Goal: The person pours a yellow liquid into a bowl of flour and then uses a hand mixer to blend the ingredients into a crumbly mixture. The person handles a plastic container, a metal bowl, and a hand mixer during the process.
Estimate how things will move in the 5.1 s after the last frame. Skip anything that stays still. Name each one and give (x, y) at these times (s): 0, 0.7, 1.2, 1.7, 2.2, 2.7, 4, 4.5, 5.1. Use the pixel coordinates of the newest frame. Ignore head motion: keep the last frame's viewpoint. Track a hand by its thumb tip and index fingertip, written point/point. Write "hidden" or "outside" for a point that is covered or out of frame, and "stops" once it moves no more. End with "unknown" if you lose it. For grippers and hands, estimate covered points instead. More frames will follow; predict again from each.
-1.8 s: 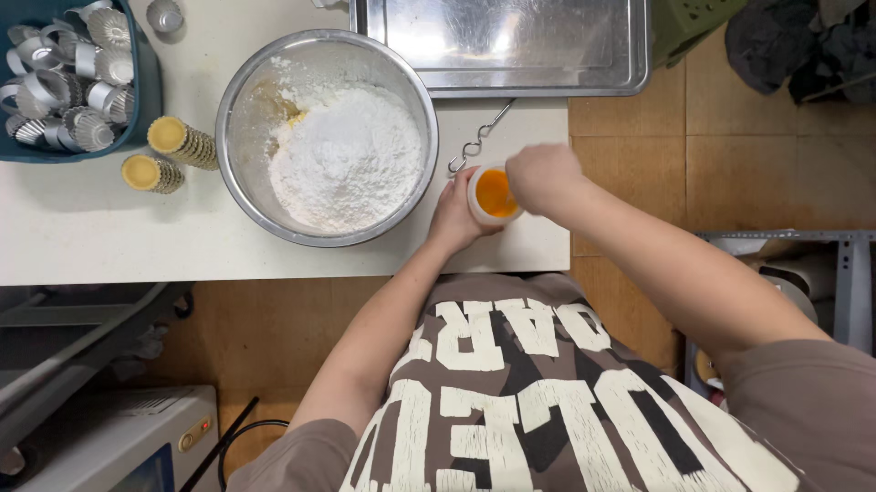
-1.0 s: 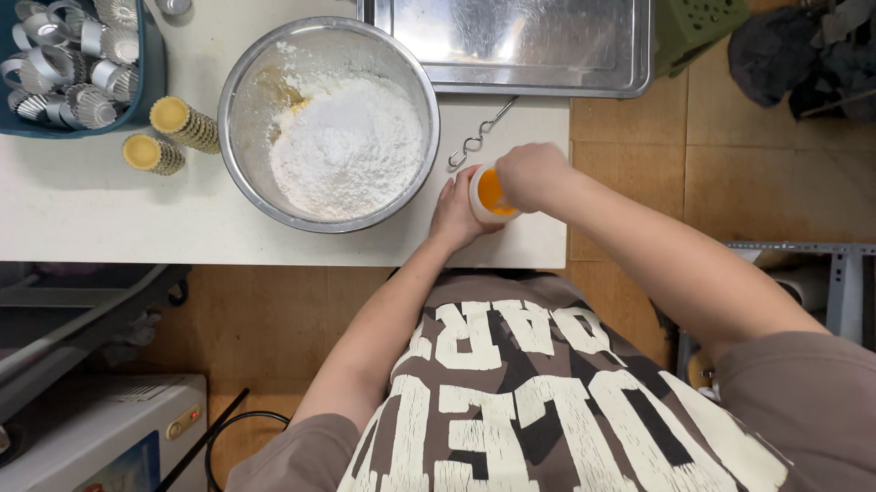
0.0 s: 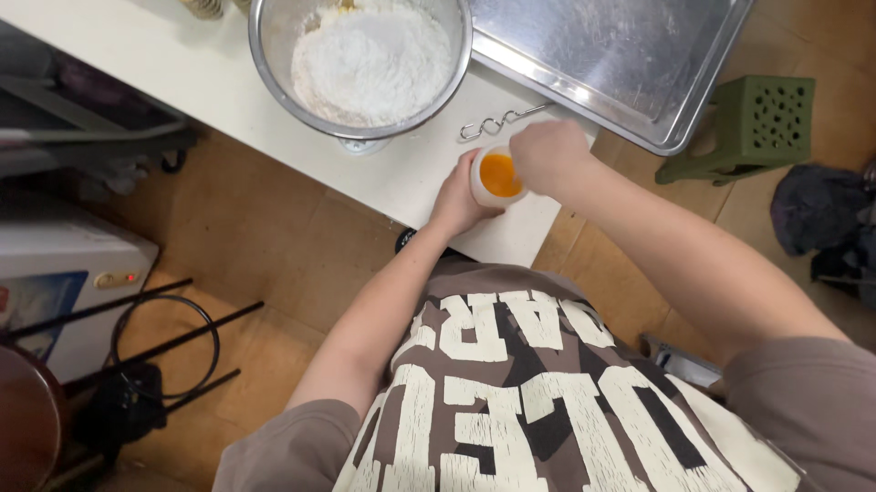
translucent plastic jar: (497, 178) (503, 174) (504, 173) (510, 168) (520, 174) (517, 182) (507, 189) stops
spiral metal dough hook: hidden hidden (516, 175) (515, 164) (515, 153) (532, 165) (524, 184) (532, 167) (529, 174)
left hand: (504, 212)/(481, 152) (508, 211)/(480, 150) (514, 208)/(486, 143) (516, 204)/(487, 146) (525, 209)/(497, 151) (521, 224)/(494, 147) (511, 212)/(492, 151) (506, 216)/(494, 151) (514, 213)/(495, 153)
right hand: (534, 167)/(533, 166) (523, 152)/(535, 152) (527, 172)/(536, 163) (537, 139)/(543, 144) (533, 152)/(539, 149) (551, 155)/(557, 160) (535, 190)/(541, 192) (536, 173)/(545, 175) (531, 164)/(536, 159)

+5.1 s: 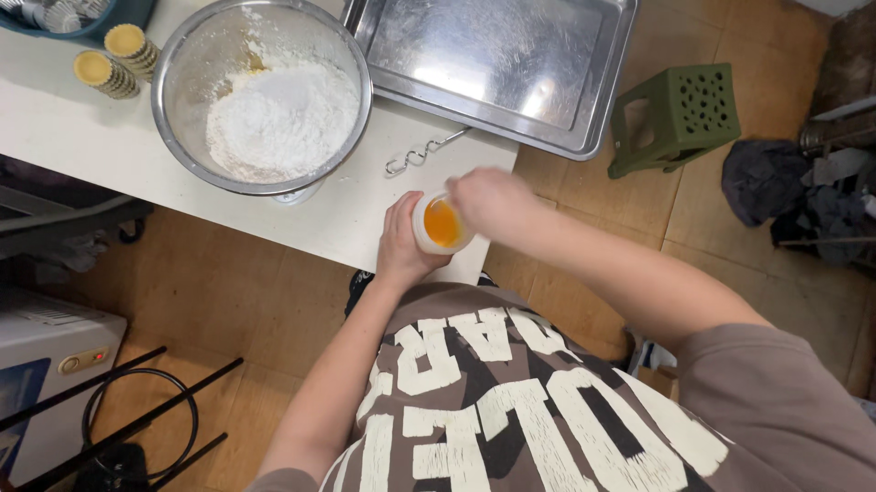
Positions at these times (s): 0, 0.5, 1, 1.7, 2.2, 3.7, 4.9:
translucent plastic jar: (441, 224) (437, 222) (445, 223) (443, 218) (445, 218) (443, 219) (242, 124)
spiral metal dough hook: (456, 212) (455, 218) (444, 201) (457, 220) (459, 211) (500, 230) (459, 191)
left hand: (450, 249)/(420, 194) (454, 240)/(413, 192) (461, 246)/(420, 194) (463, 241)/(417, 188) (464, 247)/(419, 193) (452, 242)/(417, 190) (264, 175)/(204, 85)
right hand: (454, 203)/(460, 197) (464, 218)/(469, 216) (451, 201)/(452, 198) (466, 216)/(469, 210) (476, 207)/(478, 201) (531, 232)/(529, 225) (506, 200)/(505, 193)

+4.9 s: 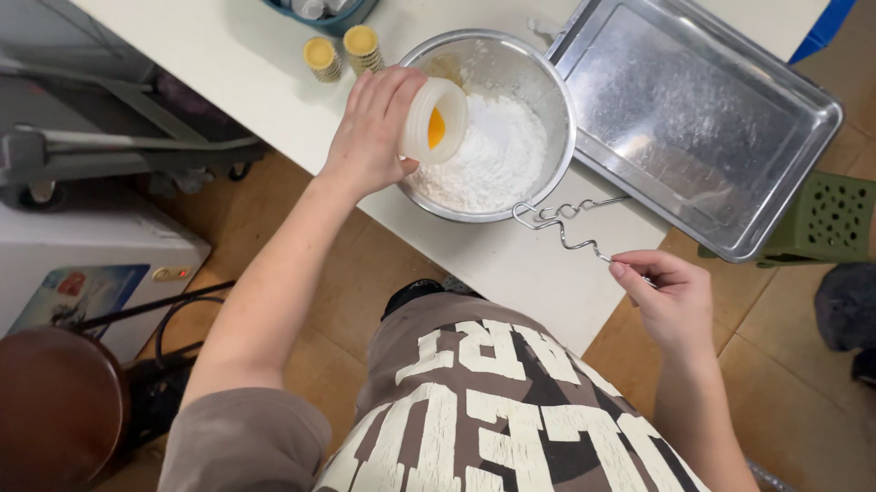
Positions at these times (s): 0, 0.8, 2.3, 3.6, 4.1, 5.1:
translucent plastic jar: (427, 119) (433, 108) (445, 92) (446, 82) (446, 92) (445, 89)
spiral metal dough hook: (575, 243) (560, 237) (549, 240) (541, 242) stops
left hand: (415, 166)/(421, 79) (408, 148)/(445, 73) (429, 140)/(441, 47) (411, 105)/(472, 59) (443, 137)/(435, 44) (416, 105)/(473, 72)
right hand: (619, 267)/(618, 261) (600, 260)/(599, 255) (584, 264)/(583, 258) (573, 266)/(573, 260) stops

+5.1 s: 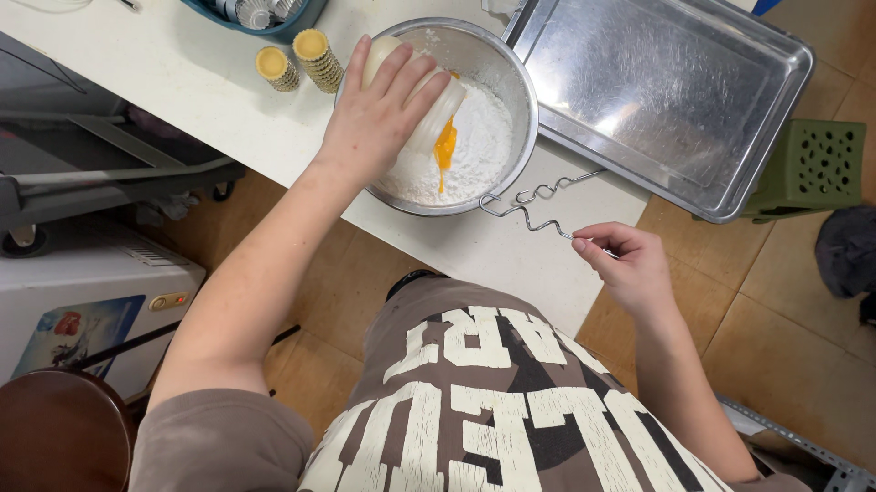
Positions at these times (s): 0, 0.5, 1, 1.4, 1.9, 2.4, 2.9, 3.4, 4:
translucent plastic jar: (416, 92) (409, 101) (410, 90) (406, 89) (420, 96) (421, 78) (424, 75) (418, 71) (437, 65)
left hand: (391, 112)/(442, 69) (407, 152)/(400, 59) (424, 141)/(381, 47) (415, 136)/(376, 41) (395, 140)/(429, 66) (392, 99)/(451, 74) (391, 93)/(457, 70) (411, 125)/(408, 24) (404, 79)/(472, 54)

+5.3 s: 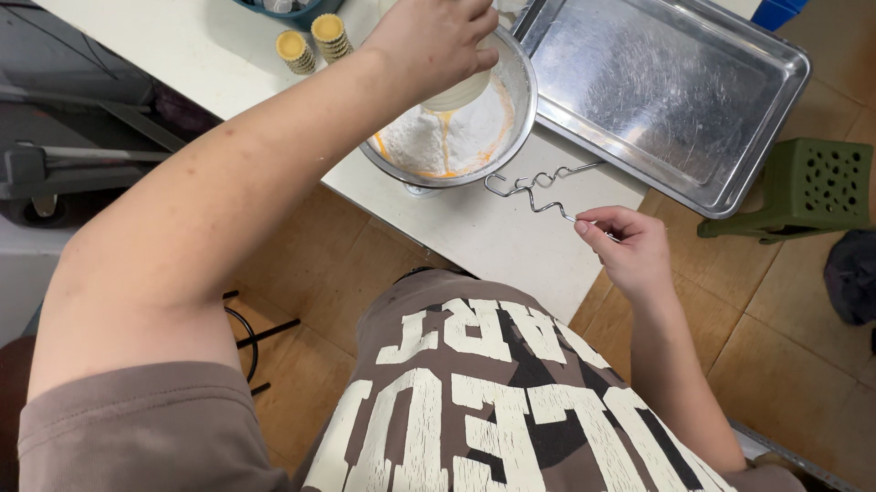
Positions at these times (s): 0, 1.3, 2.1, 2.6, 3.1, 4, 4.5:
translucent plastic jar: (449, 68) (443, 93) (430, 89) (429, 98) (447, 89) (431, 52) (438, 9)
spiral metal dough hook: (546, 206) (582, 196) (504, 27) (486, 3) (480, 30) (625, 148) (641, 161)
left hand: (441, 62)/(476, 53) (430, 133)/(446, 46) (456, 41)/(450, 81) outside/(409, 2) (432, 170)/(424, 34) (483, 73)/outside (478, 60)/outside
right hand: (581, 225)/(580, 221) (617, 223)/(616, 216) (452, 177)/(487, 88) (431, 163)/(471, 59) (439, 150)/(464, 76) (592, 226)/(612, 198) (605, 231)/(623, 204)

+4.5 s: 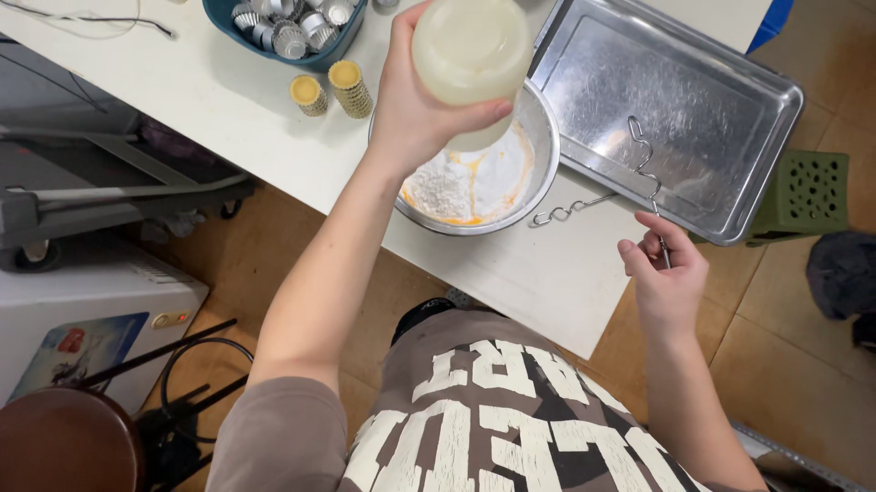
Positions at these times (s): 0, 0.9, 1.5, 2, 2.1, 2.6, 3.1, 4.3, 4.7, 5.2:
translucent plastic jar: (471, 66) (442, 68) (457, 85) (445, 42) (447, 49) (458, 54) (459, 58) (438, 71) (475, 70) (523, 145)
spiral metal dough hook: (650, 180) (631, 183) (605, 182) (598, 153) (571, 154) (526, 131) (534, 154) (586, 168) (620, 165) (646, 92)
left hand: (509, 107)/(448, 9) (483, 114)/(411, 27) (476, 105)/(426, 45) outside/(448, 7) outside/(442, 7) (471, 40)/outside (480, 72)/outside (468, 129)/(398, 19) (496, 130)/outside (542, 198)/(514, 80)
right hand: (623, 247)/(637, 220) (603, 239)/(618, 212) (590, 242)/(597, 219) (641, 206)/(641, 186) (620, 199)/(621, 180) (547, 160)/(544, 145) (564, 178)/(559, 166) (616, 212)/(613, 202) (636, 210)/(632, 192) (656, 84)/(623, 113)

